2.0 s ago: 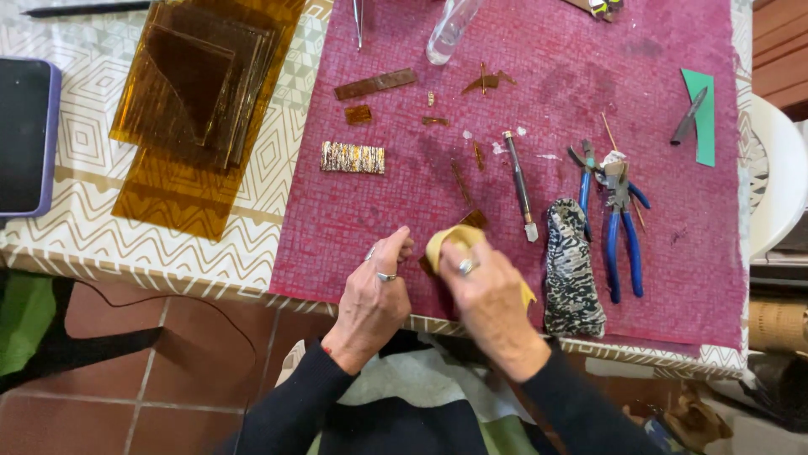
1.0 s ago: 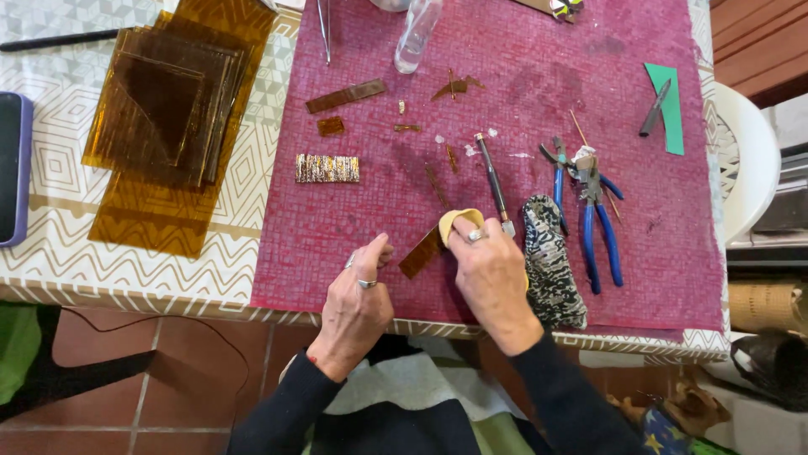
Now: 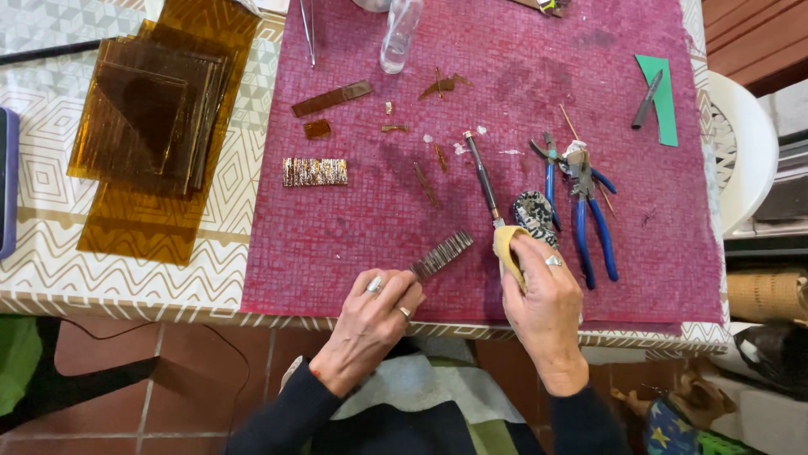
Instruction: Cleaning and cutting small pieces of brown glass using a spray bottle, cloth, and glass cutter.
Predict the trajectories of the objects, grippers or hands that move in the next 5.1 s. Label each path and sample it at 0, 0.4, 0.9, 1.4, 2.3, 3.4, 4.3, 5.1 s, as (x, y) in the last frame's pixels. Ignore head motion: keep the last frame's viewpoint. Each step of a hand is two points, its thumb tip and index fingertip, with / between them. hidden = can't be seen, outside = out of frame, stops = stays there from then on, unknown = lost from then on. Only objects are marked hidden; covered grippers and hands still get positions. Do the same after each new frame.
yellow cloth: (509, 250) (544, 235) (583, 141) stops
textured brown glass strip: (441, 255) (445, 255) (414, 236) stops
small clear spray bottle: (400, 32) (400, 32) (400, 32) (427, 13) (485, 279) (450, 235) (443, 245) (458, 234)
left hand: (418, 302)/(419, 287) (418, 289)/(415, 257) (394, 271)/(375, 239) (339, 267)/(328, 235) (341, 269)/(321, 240) (336, 274)/(304, 251) stops
right hand: (508, 264)/(514, 237) (548, 219)/(549, 188) (474, 95)/(511, 18) (420, 22)/outside (479, 265)/(508, 183) (446, 246)/(436, 197) (443, 264)/(431, 219) (458, 246)/(449, 204)

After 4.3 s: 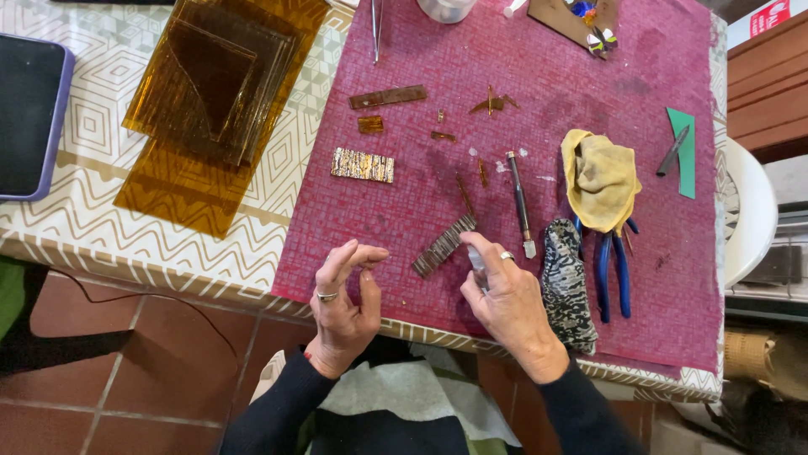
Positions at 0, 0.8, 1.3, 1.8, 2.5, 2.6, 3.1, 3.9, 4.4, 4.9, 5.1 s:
yellow cloth: (601, 179) (601, 179) (601, 179) (601, 179) (601, 179) (601, 179) (601, 179) (599, 162) (437, 269) (424, 258) (424, 270)
textured brown glass strip: (444, 245) (444, 245) (444, 245) (444, 245) (444, 245) (444, 245) (444, 245) (438, 244) (419, 240) (398, 247) (425, 240)
small clear spray bottle: (478, 260) (495, 252) (508, 243) (511, 241) (489, 256) (536, 210) (579, 69) (567, 65) stops
left hand: (368, 271)/(351, 241) (369, 270)/(352, 241) (369, 269)/(351, 241) (368, 270)/(352, 243) (370, 270)/(357, 243) (371, 272)/(359, 242) (427, 287)/(415, 235) (413, 270)/(416, 216) (386, 274)/(387, 244) (377, 278)/(377, 240) (376, 275)/(372, 239)
right hand: (469, 278)/(467, 233) (485, 263)/(486, 221) (498, 251)/(504, 212) (502, 249)/(508, 210) (477, 265)/(484, 221) (514, 225)/(567, 164) (563, 70)/(624, 36) (638, 143)/(652, 129) (444, 265)/(449, 247) (407, 252)/(405, 231) (405, 263)/(400, 252)

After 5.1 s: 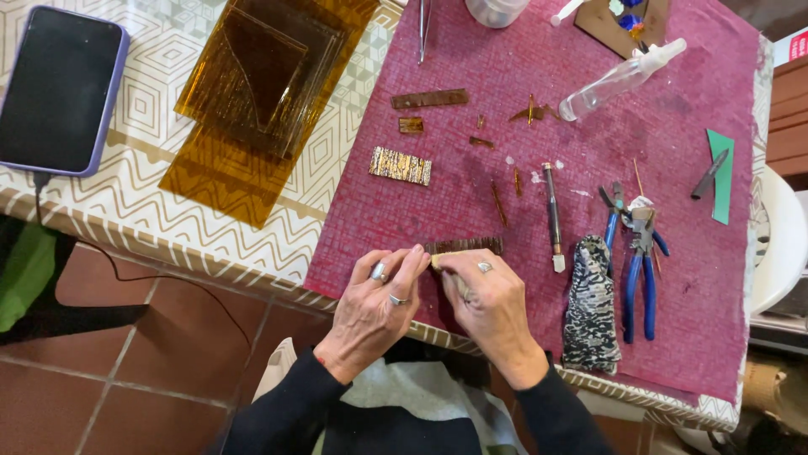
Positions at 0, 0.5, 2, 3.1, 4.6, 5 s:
yellow cloth: (454, 276) (452, 264) (454, 256) (467, 264) (478, 277) (476, 282)
textured brown glass strip: (462, 246) hidden (438, 245) (449, 247) (464, 250) (465, 250)
left hand: (413, 280)/(418, 246) (417, 283)/(417, 258) (417, 287)/(430, 245) (428, 290)/(447, 256) (455, 298)/(460, 250) (456, 296)/(461, 249)
right hand: (444, 271)/(442, 260) (438, 253)/(447, 233) (443, 237)/(461, 207) (462, 251)/(477, 235) (475, 258)/(488, 252) (475, 260)/(490, 253)

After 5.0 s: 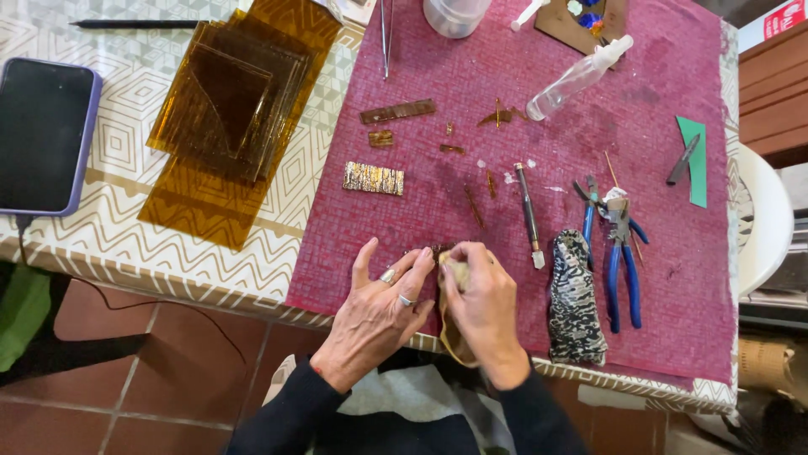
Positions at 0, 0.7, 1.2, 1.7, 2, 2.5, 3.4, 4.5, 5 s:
yellow cloth: (452, 284) (464, 285) (471, 294) (457, 286) (467, 299) (489, 310) (471, 295) (495, 306) (502, 324)
textured brown glass strip: (437, 254) (451, 251) (447, 250) (442, 253) (439, 256) (444, 254) (456, 257) (462, 256) (475, 261)
right hand: (445, 262)/(457, 254) (459, 261)/(471, 254) (465, 260)/(480, 252) (455, 238)/(472, 226) (458, 252)/(480, 237) (483, 264)/(504, 252) (471, 256)/(487, 250) (488, 252)/(506, 243) (489, 282)/(494, 271)

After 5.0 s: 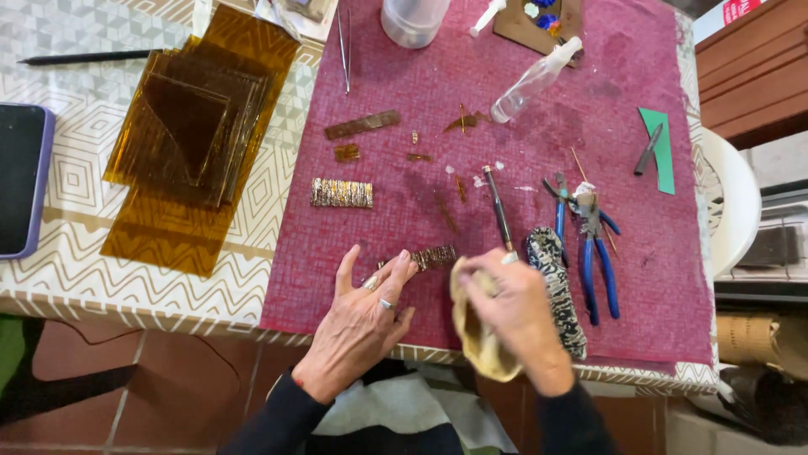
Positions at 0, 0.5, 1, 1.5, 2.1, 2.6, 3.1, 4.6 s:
yellow cloth: (480, 318) (571, 165) stops
textured brown glass strip: (420, 259) (402, 272) (402, 272) (402, 272) (402, 272) (402, 272) (435, 288) (406, 277)
black-and-white patterned cloth: (557, 291) (557, 291) (440, 255) (411, 260) (444, 252) (412, 264) (523, 276) (425, 281)
left hand: (409, 308)/(404, 254) (376, 290)/(352, 239) (386, 295)/(358, 241) (384, 307)/(346, 238) (386, 305)/(345, 235) (382, 297)/(367, 247) (390, 287)/(395, 257) (370, 311)/(366, 279)
right hand: (463, 278)/(467, 267) (524, 262)/(559, 227) (432, 276)/(424, 255) (405, 294)/(393, 271) (434, 278)/(425, 252) (400, 299)/(391, 268) (527, 278)/(524, 252) (416, 309)/(409, 281)

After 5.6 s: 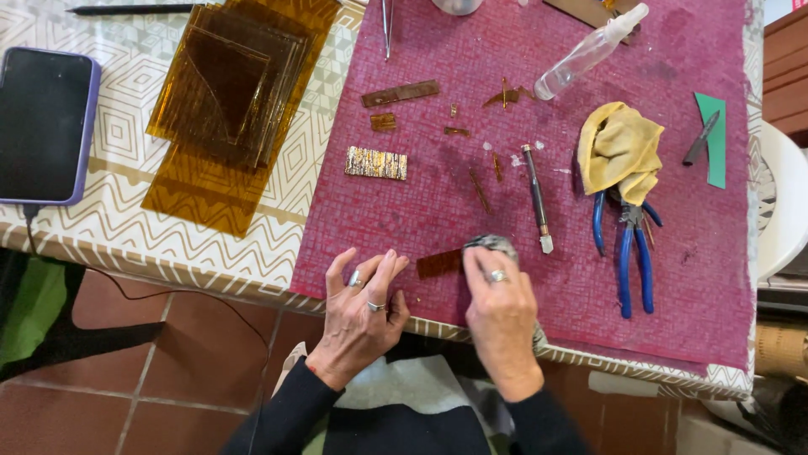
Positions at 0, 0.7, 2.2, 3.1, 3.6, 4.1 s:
textured brown glass strip: (446, 262) (472, 267) (446, 246) (450, 242) (446, 238) (426, 243)
black-and-white patterned cloth: (494, 250) (535, 250) (602, 253) (624, 284) stops
pen-shaped glass cutter: (537, 197) (537, 197) (537, 197) (590, 231) (521, 243) (530, 261)
left hand: (397, 289)/(392, 252) (437, 281)/(433, 230) (438, 233)/(428, 195) (413, 259)/(414, 224) (419, 251)/(419, 221) (447, 240)/(452, 229)
right hand: (472, 285)/(460, 254) (531, 277)/(522, 251) (599, 262)/(599, 243) (567, 224)/(573, 217) (503, 240)/(510, 237) (547, 234)/(516, 249)

